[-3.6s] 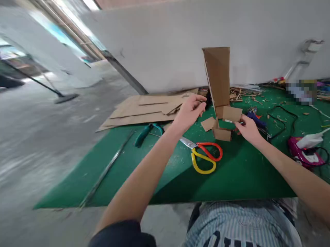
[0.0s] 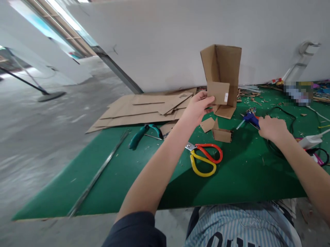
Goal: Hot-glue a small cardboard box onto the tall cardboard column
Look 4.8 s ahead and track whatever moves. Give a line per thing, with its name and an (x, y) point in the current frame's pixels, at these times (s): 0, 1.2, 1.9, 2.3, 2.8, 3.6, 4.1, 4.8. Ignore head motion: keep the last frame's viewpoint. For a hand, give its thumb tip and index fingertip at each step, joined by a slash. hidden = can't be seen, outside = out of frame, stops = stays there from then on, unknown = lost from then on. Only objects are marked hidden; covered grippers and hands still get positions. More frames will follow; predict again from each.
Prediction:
blue hot glue gun: (252, 120) (258, 112) (249, 120) (249, 121) (249, 121) (247, 121) (247, 121) (245, 122)
left hand: (215, 97)/(211, 97) (217, 101)/(211, 99) (219, 105)/(215, 102) stops
right hand: (263, 129)/(261, 124) (248, 116)/(253, 108) (241, 123)/(245, 122) (240, 124)/(248, 124) (239, 124)/(250, 125) (238, 124)/(250, 126) (237, 125)/(249, 127) (237, 127)/(248, 127)

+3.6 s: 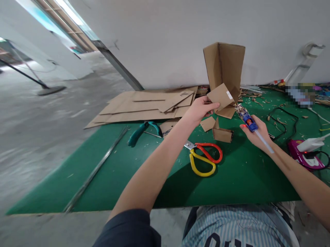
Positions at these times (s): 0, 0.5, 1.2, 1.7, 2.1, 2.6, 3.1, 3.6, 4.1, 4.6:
blue hot glue gun: (249, 121) (248, 122) (246, 123) (245, 124) (244, 125) (241, 127) (239, 128) (239, 129) (241, 127) (245, 124)
right hand: (239, 125)/(251, 126) (238, 125)/(250, 127) (237, 128)/(249, 128) (237, 128)/(248, 129) (237, 128)/(247, 130) (234, 132)/(242, 132) (233, 133)/(242, 133) (233, 134)/(241, 134) (234, 131)/(245, 132) (235, 129)/(248, 130)

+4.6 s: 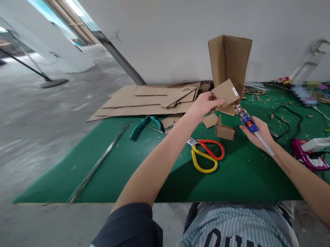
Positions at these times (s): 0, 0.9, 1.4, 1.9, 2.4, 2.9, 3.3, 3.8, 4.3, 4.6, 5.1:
cardboard square with white label: (226, 93) (226, 94) (226, 94) (227, 95) (226, 94) (225, 93) (225, 93) (225, 93) (225, 90) (222, 93) (220, 97)
blue hot glue gun: (249, 122) (246, 125) (245, 125) (243, 126) (246, 125) (250, 122) (253, 121) (255, 119) (259, 119) (259, 121) (252, 123)
left hand: (224, 102)/(221, 100) (225, 102)/(221, 101) (225, 103)/(222, 101) (225, 103)/(222, 101) (225, 103)/(221, 101) (224, 102)/(219, 101) (225, 102)/(220, 100) (223, 102)/(219, 101) (212, 93)/(218, 95) (215, 94)/(214, 97) (214, 92)/(215, 96)
right hand: (239, 126)/(252, 128) (239, 128)/(248, 129) (238, 128)/(248, 130) (236, 131)/(244, 132) (238, 129)/(248, 130) (241, 124)/(252, 128) (243, 122)/(254, 126) (244, 121)/(254, 125) (247, 121)/(252, 120) (246, 122)/(252, 122) (242, 126)/(250, 127)

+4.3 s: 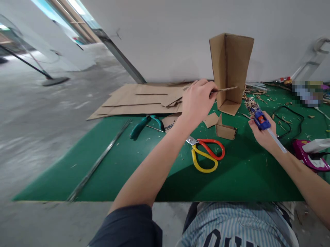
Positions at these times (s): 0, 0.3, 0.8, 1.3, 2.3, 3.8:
cardboard square with white label: (226, 89) (223, 92) (221, 97) stops
blue hot glue gun: (260, 119) (260, 121) (253, 123) (253, 123) (252, 124) (250, 126)
right hand: (248, 121)/(253, 120) (247, 122)/(253, 122) (243, 126)/(250, 127) (243, 125)/(252, 126) (242, 125)/(252, 127) (239, 128)/(250, 129)

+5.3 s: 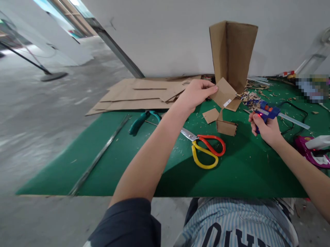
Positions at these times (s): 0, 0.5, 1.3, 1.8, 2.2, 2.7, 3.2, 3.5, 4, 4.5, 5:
blue hot glue gun: (266, 112) (265, 114) (264, 114) (262, 116) (260, 116) (258, 118) (256, 119) (255, 120) (252, 122) (250, 124) (253, 122)
right hand: (252, 114)/(251, 120) (249, 115)/(251, 120) (247, 116)/(253, 123) (245, 118)/(252, 125) (244, 119)/(252, 127) (243, 121)/(250, 128) (241, 122)/(245, 127) (239, 124)/(246, 130) (239, 127)/(247, 132) (237, 129)/(245, 135) (239, 127)/(248, 133)

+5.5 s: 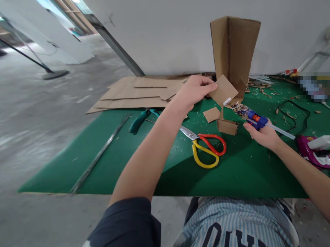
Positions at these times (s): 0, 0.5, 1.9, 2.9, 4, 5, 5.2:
cardboard square with white label: (224, 91) (223, 92) (219, 88) (223, 81) (226, 82) (233, 95) (232, 96)
blue hot glue gun: (256, 119) (259, 117) (262, 106) (264, 110) stops
small open cardboard box: (227, 126) (227, 126) (227, 126) (224, 123) (227, 133) (243, 115) (243, 115)
left hand: (218, 86)/(217, 90) (217, 87)/(217, 90) (212, 83)/(211, 87) (217, 77)/(214, 82) (217, 79)/(215, 82) (235, 95)/(238, 99) (236, 95)/(238, 98)
right hand: (241, 124)/(249, 130) (243, 121)/(249, 125) (257, 113)/(263, 108) (235, 135)/(234, 135) (238, 126)/(238, 128) (253, 110)/(256, 117) (252, 110)/(256, 117)

